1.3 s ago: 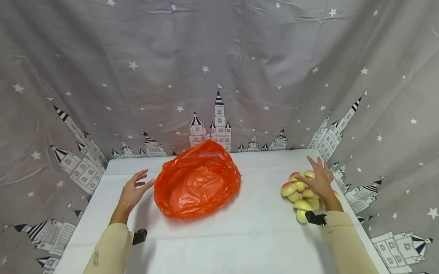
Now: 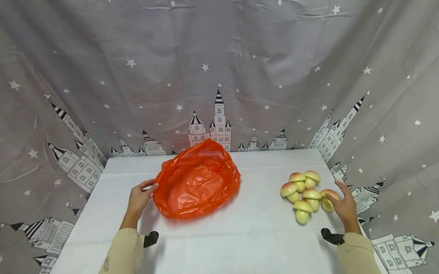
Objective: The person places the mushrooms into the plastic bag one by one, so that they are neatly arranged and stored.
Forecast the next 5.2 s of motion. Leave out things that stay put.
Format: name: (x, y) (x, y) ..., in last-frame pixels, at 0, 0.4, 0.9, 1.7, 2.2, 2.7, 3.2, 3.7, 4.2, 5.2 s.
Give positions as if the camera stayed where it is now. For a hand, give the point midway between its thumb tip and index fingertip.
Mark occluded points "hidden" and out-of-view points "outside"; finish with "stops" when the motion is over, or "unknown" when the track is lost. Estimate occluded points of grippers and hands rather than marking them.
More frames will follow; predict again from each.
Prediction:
yellow toy mushroom with reddish cap: (329, 199) (328, 199) (329, 198) (330, 199) (330, 199) (334, 198) (339, 192) (328, 181) (307, 173) (277, 166)
right hand: (323, 188) (320, 192) (320, 194) (321, 194) (321, 194) (325, 193) (330, 186) (318, 175) (295, 168) (265, 161)

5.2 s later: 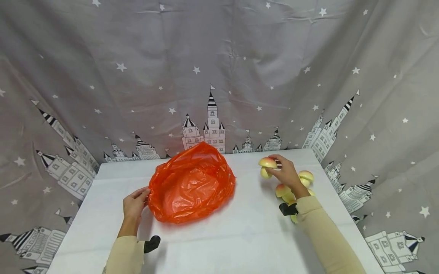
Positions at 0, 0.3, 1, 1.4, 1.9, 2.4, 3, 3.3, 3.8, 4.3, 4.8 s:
yellow toy mushroom with reddish cap: (268, 167) (259, 167) (244, 166) (236, 166) (227, 169) (216, 169) (201, 170) (196, 170) (191, 174) (184, 177) (177, 179)
right hand: (259, 162) (251, 162) (236, 162) (229, 161) (221, 163) (210, 163) (194, 164) (188, 165) (182, 168) (175, 171) (167, 175)

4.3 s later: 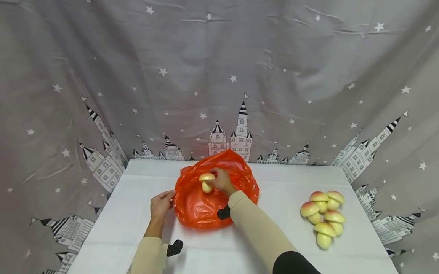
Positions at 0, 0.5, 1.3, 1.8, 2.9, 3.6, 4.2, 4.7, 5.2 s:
yellow toy mushroom with reddish cap: (207, 182) (200, 184) (195, 185) stops
right hand: (199, 176) (192, 178) (192, 179) (200, 179) (242, 186) (281, 190) (311, 192) (326, 202) (331, 210)

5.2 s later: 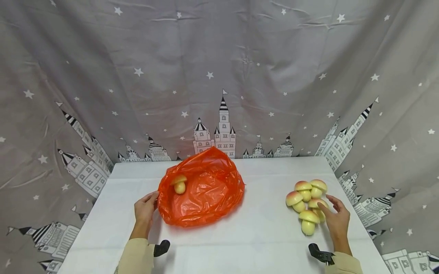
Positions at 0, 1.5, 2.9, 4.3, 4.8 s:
yellow toy mushroom with reddish cap: (318, 209) (323, 208) (286, 187) (237, 183) (222, 182)
right hand: (314, 198) (317, 202) (279, 181) (230, 177) (214, 176)

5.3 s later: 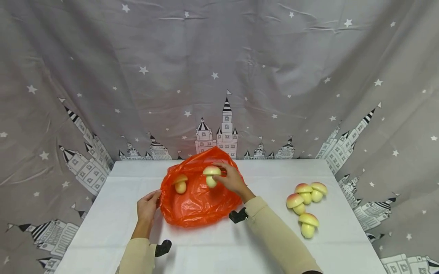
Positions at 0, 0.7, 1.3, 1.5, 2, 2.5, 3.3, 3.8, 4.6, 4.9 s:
yellow toy mushroom with reddish cap: (212, 176) (203, 175) (199, 180) stops
right hand: (204, 170) (195, 169) (191, 174) (191, 175) (191, 175) (194, 175) (206, 179) (219, 185) (255, 183) (271, 180)

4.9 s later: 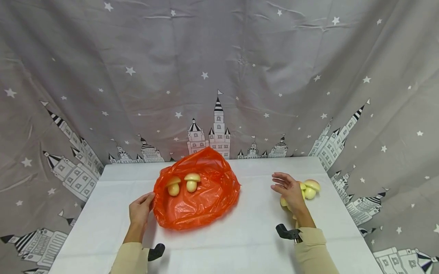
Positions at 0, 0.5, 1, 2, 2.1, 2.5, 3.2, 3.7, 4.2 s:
yellow toy mushroom with reddish cap: (311, 189) (311, 189) (311, 189) (312, 188) (311, 189) (312, 189) (313, 185) (305, 180) (294, 179)
right hand: (265, 179) (286, 175) (303, 179) (305, 185) (305, 185) (305, 185) (306, 180) (300, 175) (287, 173)

